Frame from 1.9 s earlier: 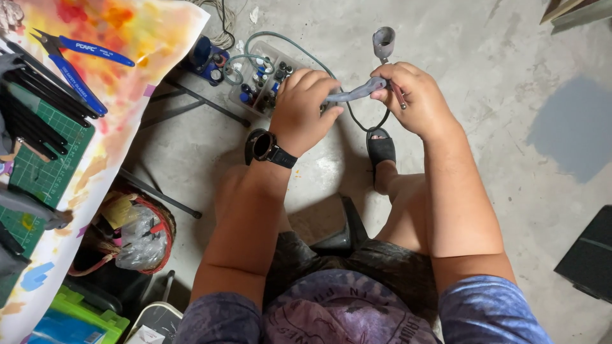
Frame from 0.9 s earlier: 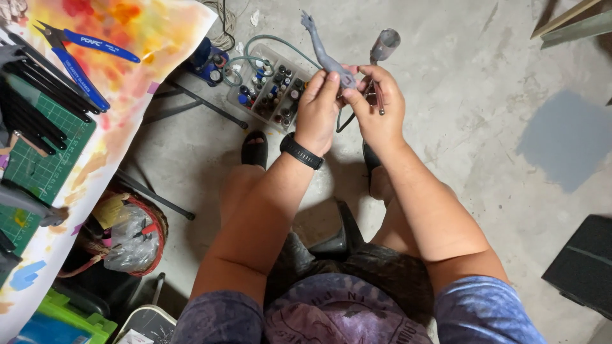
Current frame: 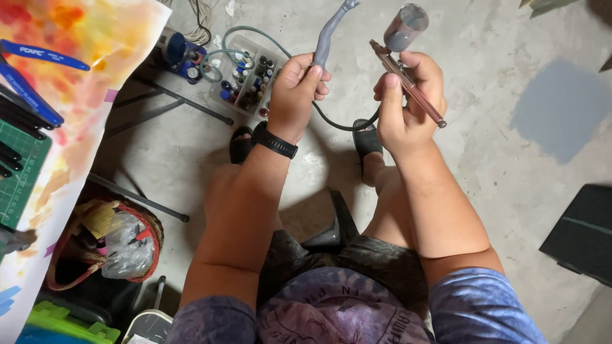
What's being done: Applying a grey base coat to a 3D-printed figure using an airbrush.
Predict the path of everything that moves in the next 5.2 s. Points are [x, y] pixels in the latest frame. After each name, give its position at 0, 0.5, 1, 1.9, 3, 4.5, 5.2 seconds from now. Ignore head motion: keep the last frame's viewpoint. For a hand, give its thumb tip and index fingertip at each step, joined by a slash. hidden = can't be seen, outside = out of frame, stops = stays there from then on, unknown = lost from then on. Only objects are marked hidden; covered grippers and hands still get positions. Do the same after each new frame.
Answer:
red airbrush with paint cup and hose: [404, 80] [397, 82] [388, 82] [384, 88] [393, 83] [383, 88] [396, 80]
right hand: [393, 76]/[405, 60] [386, 77]/[399, 66] [378, 80]/[391, 70] [373, 86]/[385, 76] [381, 79]/[395, 70] [372, 84]/[382, 75] [386, 77]/[399, 68]

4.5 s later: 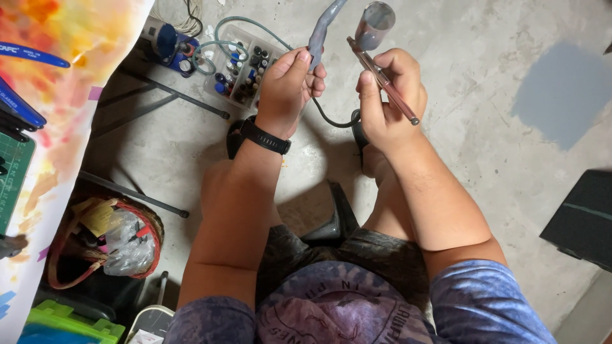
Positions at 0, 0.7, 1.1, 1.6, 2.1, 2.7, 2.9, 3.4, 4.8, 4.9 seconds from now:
grey 3D-printed figure arm: [320, 31] [325, 30] [320, 31] [316, 24] [317, 27] [320, 26] [321, 25] [323, 27] [316, 11] [314, 9]
red airbrush with paint cup and hose: [381, 77] [394, 69] [395, 69] [383, 84] [374, 92] [374, 92] [371, 93] [374, 88] stops
left hand: [305, 53]/[321, 57] [312, 58]/[322, 50] [306, 54]/[326, 51] [309, 56]/[316, 51] [306, 53]/[311, 50] [309, 54]/[316, 50] [310, 55]/[317, 50] [312, 57]/[317, 49] [306, 50]/[306, 41] [305, 50]/[304, 42]
right hand: [369, 74]/[380, 64] [384, 66]/[398, 56] [386, 66]/[399, 49] [372, 80]/[382, 62] [363, 88]/[372, 82] [363, 88]/[375, 80] [359, 90]/[369, 83] [364, 85]/[373, 79] [362, 123]/[352, 90] [353, 97]/[344, 85]

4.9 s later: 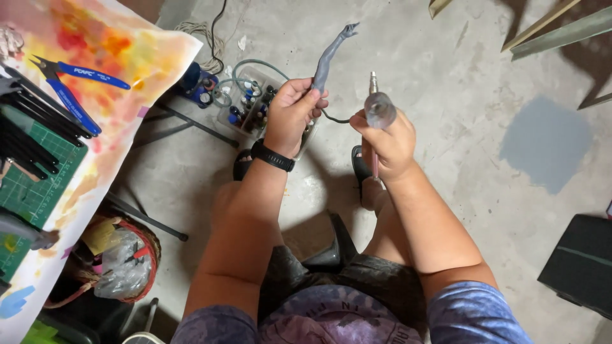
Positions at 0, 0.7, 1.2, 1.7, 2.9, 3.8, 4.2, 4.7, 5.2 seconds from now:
grey 3D-printed figure arm: [326, 59] [314, 78] [313, 91] [319, 95] [332, 119] [327, 98] stops
red airbrush with paint cup and hose: [375, 120] [366, 110] [360, 109] [364, 103] [374, 104] [374, 133] [372, 135] [372, 138] [369, 140]
left hand: [317, 90]/[316, 84] [324, 100]/[328, 87] [329, 108]/[331, 93] [335, 116]/[334, 85] [327, 119]/[332, 124] [321, 96]/[336, 106] [319, 96]/[336, 106] [317, 94]/[336, 103] [322, 97]/[336, 104]
right hand: [358, 128]/[350, 118] [332, 112]/[347, 94] [334, 111]/[342, 96] [347, 100]/[351, 86] [359, 103]/[353, 90] [364, 130]/[371, 120] [363, 133]/[370, 126] stops

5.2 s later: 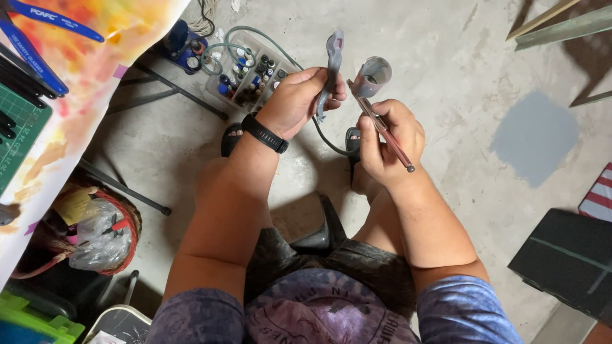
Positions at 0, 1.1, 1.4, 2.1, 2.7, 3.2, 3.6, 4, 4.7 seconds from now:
grey 3D-printed figure arm: [332, 72] [332, 70] [334, 72] [322, 54] [326, 55] [324, 53] [323, 54] [327, 54] [329, 57]
red airbrush with paint cup and hose: [378, 123] [390, 109] [395, 106] [392, 116] [396, 110] [405, 108] [402, 112] [410, 109] [394, 114]
left hand: [327, 70]/[342, 80] [323, 73]/[331, 80] [324, 75]/[334, 82] [315, 63]/[311, 58] [320, 64]/[316, 58] [315, 59]/[312, 52] [315, 57]/[311, 52] [317, 59]/[313, 51] [320, 60]/[314, 54]
right hand: [368, 117]/[378, 111] [382, 107]/[393, 99] [387, 103]/[398, 93] [384, 113]/[395, 99] [387, 108]/[399, 99] [394, 105]/[406, 97] [392, 109]/[406, 100] [400, 106]/[413, 98] [383, 111]/[396, 102]

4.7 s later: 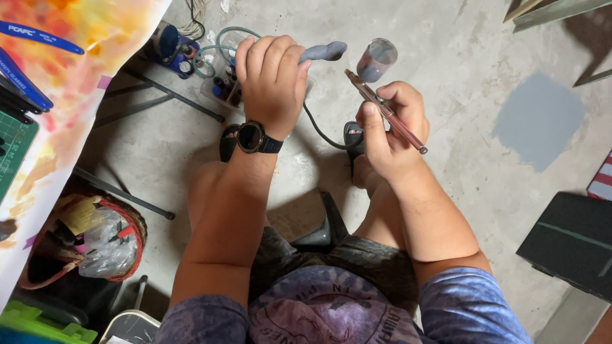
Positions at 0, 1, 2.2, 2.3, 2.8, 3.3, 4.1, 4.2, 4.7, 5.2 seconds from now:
grey 3D-printed figure arm: [315, 54] [310, 52] [297, 48] [300, 49] [313, 59] [305, 57] [307, 57] [308, 57] [309, 66] [312, 69]
red airbrush with paint cup and hose: [382, 108] [376, 111] [380, 103] [375, 104] [376, 96] [375, 88] [364, 90] [364, 90] [394, 84] [393, 104]
left hand: [306, 57]/[300, 51] [305, 62]/[298, 59] [292, 52]/[293, 58] [294, 54]/[297, 64] [307, 64]/[307, 72] [298, 60]/[302, 69] [301, 60]/[303, 68] [302, 60]/[303, 68] [301, 66]/[312, 71] [308, 68]/[320, 77]
right hand: [371, 106]/[384, 95] [368, 106]/[374, 106] [369, 101]/[384, 84] [365, 101]/[380, 84] [365, 92]/[376, 84] [364, 85]/[372, 70] [353, 87]/[361, 79] [354, 87]/[363, 78] [383, 80]/[394, 62] [380, 100]/[390, 90]

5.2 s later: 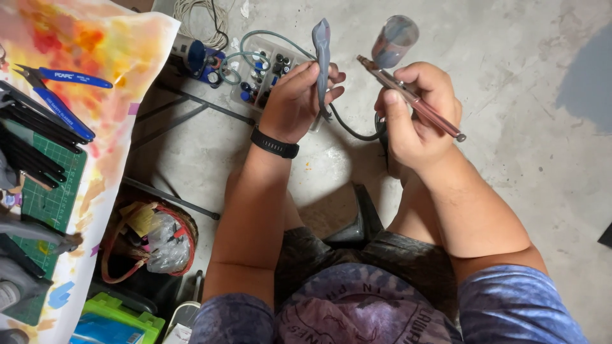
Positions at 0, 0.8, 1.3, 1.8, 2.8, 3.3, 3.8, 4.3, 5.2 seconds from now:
grey 3D-printed figure arm: [322, 67] [328, 70] [318, 61] [308, 60] [315, 61] [322, 66] [322, 67] [299, 58] [308, 54]
red airbrush with paint cup and hose: [407, 95] [412, 77] [409, 78] [403, 84] [377, 114] [387, 107] [384, 109] [404, 67] [389, 101]
left hand: [317, 66]/[332, 73] [323, 69]/[338, 76] [311, 61]/[328, 66] [303, 57]/[319, 64] [309, 58]/[329, 64] [317, 63]/[333, 69] [317, 63]/[333, 71] [294, 55]/[316, 62] [302, 55]/[316, 41]
right hand: [392, 92]/[403, 79] [398, 74]/[410, 64] [395, 77]/[405, 57] [391, 83]/[399, 63] [363, 108]/[370, 103] [374, 102]/[383, 95] [368, 103]/[377, 96] [393, 63]/[393, 46] [378, 101]/[385, 84]

